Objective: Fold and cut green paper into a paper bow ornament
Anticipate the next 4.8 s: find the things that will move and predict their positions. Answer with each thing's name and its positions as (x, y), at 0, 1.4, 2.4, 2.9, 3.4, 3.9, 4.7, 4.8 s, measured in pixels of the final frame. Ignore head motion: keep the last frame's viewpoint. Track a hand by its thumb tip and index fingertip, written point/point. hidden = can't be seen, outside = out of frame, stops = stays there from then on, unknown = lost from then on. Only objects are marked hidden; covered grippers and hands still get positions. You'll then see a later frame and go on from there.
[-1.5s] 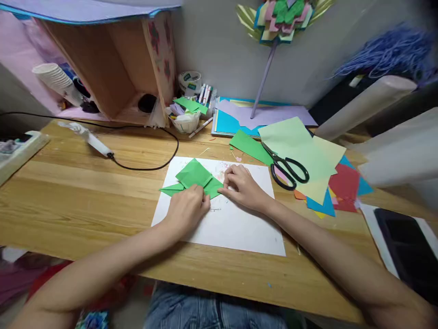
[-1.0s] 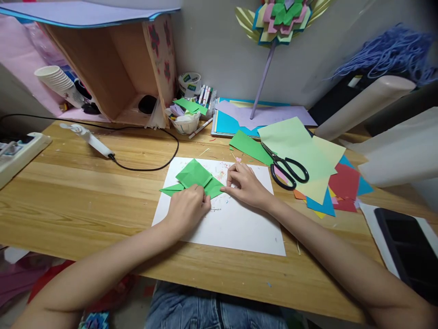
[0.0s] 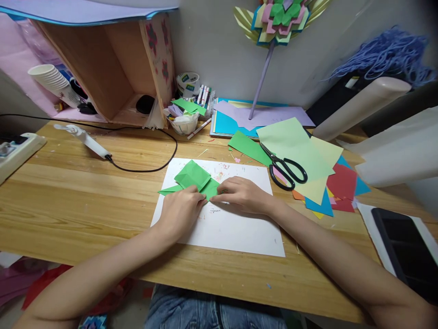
folded green paper: (195, 181) (195, 182) (211, 167) (204, 185) (210, 185) (212, 177) (210, 171) (210, 170)
left hand: (205, 199)/(201, 205) (207, 200)/(199, 207) (198, 173)/(195, 174) (202, 176)/(208, 183) (219, 176)/(211, 186) (194, 181)/(199, 182) (194, 185)/(197, 185) (194, 185)/(198, 185)
right hand: (223, 197)/(213, 201) (236, 177)/(225, 177) (225, 162)/(233, 156) (210, 209)/(215, 179) (216, 199)/(208, 201) (211, 197)/(205, 195) (214, 186)/(209, 184) (217, 180)/(210, 177)

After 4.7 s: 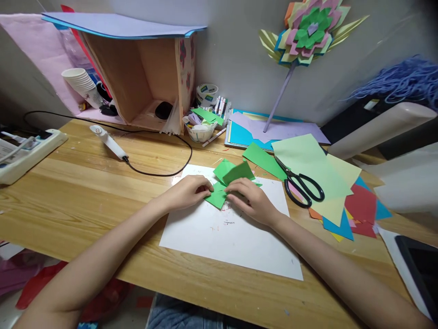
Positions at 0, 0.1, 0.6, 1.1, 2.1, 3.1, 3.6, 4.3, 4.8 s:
left hand: (209, 193)/(212, 193) (210, 194)/(213, 193) (212, 197)/(213, 194) (211, 195)/(212, 193) (211, 202)/(210, 201) (214, 194)/(210, 196) (215, 191)/(211, 193) (207, 195)/(203, 193) (207, 194)/(205, 195)
right hand: (231, 197)/(225, 193) (234, 191)/(227, 187) (240, 186)/(233, 185) (223, 212)/(217, 208) (227, 210)/(222, 210) (222, 193)/(226, 198) stops

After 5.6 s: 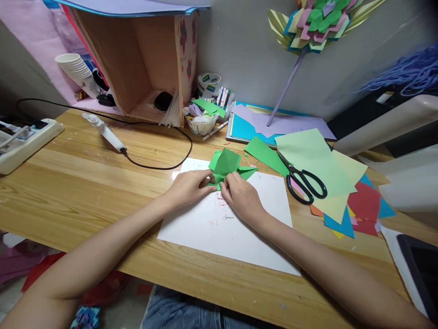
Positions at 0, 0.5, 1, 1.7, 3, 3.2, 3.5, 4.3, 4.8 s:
left hand: (217, 188)/(210, 185) (217, 192)/(213, 185) (217, 188)/(211, 184) (219, 187)/(212, 185) (218, 188)/(210, 185) (218, 188)/(211, 185) (207, 189)/(211, 185) stops
right hand: (223, 183)/(226, 189) (224, 182)/(226, 188) (224, 183)/(226, 188) (223, 184)/(229, 189) (230, 186)/(231, 190) (226, 189)/(224, 188) (225, 190)/(226, 195) (225, 193)/(225, 199) (222, 196)/(217, 197)

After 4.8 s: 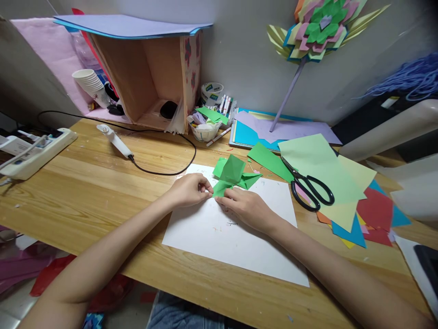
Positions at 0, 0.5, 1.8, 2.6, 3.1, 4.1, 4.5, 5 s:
folded green paper: (231, 175) (230, 177) (237, 187) (233, 182) (235, 185) (231, 207) (247, 168) (245, 173)
left hand: (210, 194)/(210, 193) (210, 194)/(210, 194) (234, 182)/(233, 181) (229, 176)/(222, 179) (232, 181)/(226, 183) (232, 194)/(221, 197) (266, 198)/(258, 216) (254, 177)/(248, 188)
right hand: (225, 202)/(221, 203) (237, 200)/(240, 206) (239, 174)/(242, 175) (244, 179)/(248, 183) (242, 182)/(252, 188) (248, 192)/(251, 196) (261, 177)/(267, 183) (256, 185)/(254, 189)

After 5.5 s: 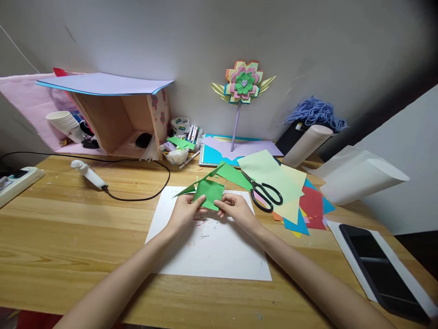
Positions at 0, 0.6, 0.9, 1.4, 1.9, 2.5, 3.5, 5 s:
folded green paper: (206, 191) (229, 162) (228, 156) (224, 155) (232, 164) (232, 165) (230, 166) (236, 171)
black-handled scissors: (261, 191) (259, 189) (262, 186) (257, 213) (255, 218) (255, 218) (252, 216) (252, 214)
left hand: (209, 196)/(207, 203) (230, 167)/(225, 172) (231, 161)/(225, 166) (228, 160)/(223, 163) (235, 169)/(229, 173) (230, 170)/(228, 173) (230, 171)/(227, 174) (236, 171)/(231, 182)
right hand: (214, 200)/(219, 208) (263, 200)/(266, 197) (260, 199)/(259, 195) (262, 207)/(241, 217) (258, 209)/(243, 226) (258, 211)/(245, 227) (248, 213)/(246, 225) (252, 213)/(243, 224)

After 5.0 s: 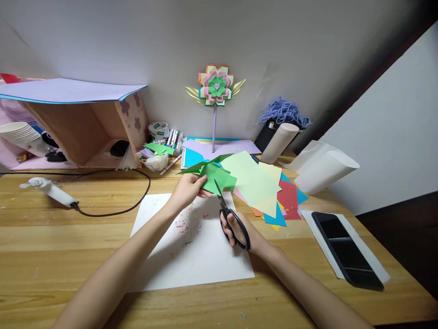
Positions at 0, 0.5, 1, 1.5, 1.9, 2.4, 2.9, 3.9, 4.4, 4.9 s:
folded green paper: (213, 175) (213, 175) (215, 176) (217, 178) (216, 178) (217, 180) (217, 183) stops
left hand: (213, 175)/(209, 186) (215, 176)/(211, 187) (219, 177)/(212, 190) (222, 179)/(215, 193) (214, 175)/(211, 181) (215, 179)/(213, 183) (214, 177)/(213, 179) (217, 182)/(215, 183) stops

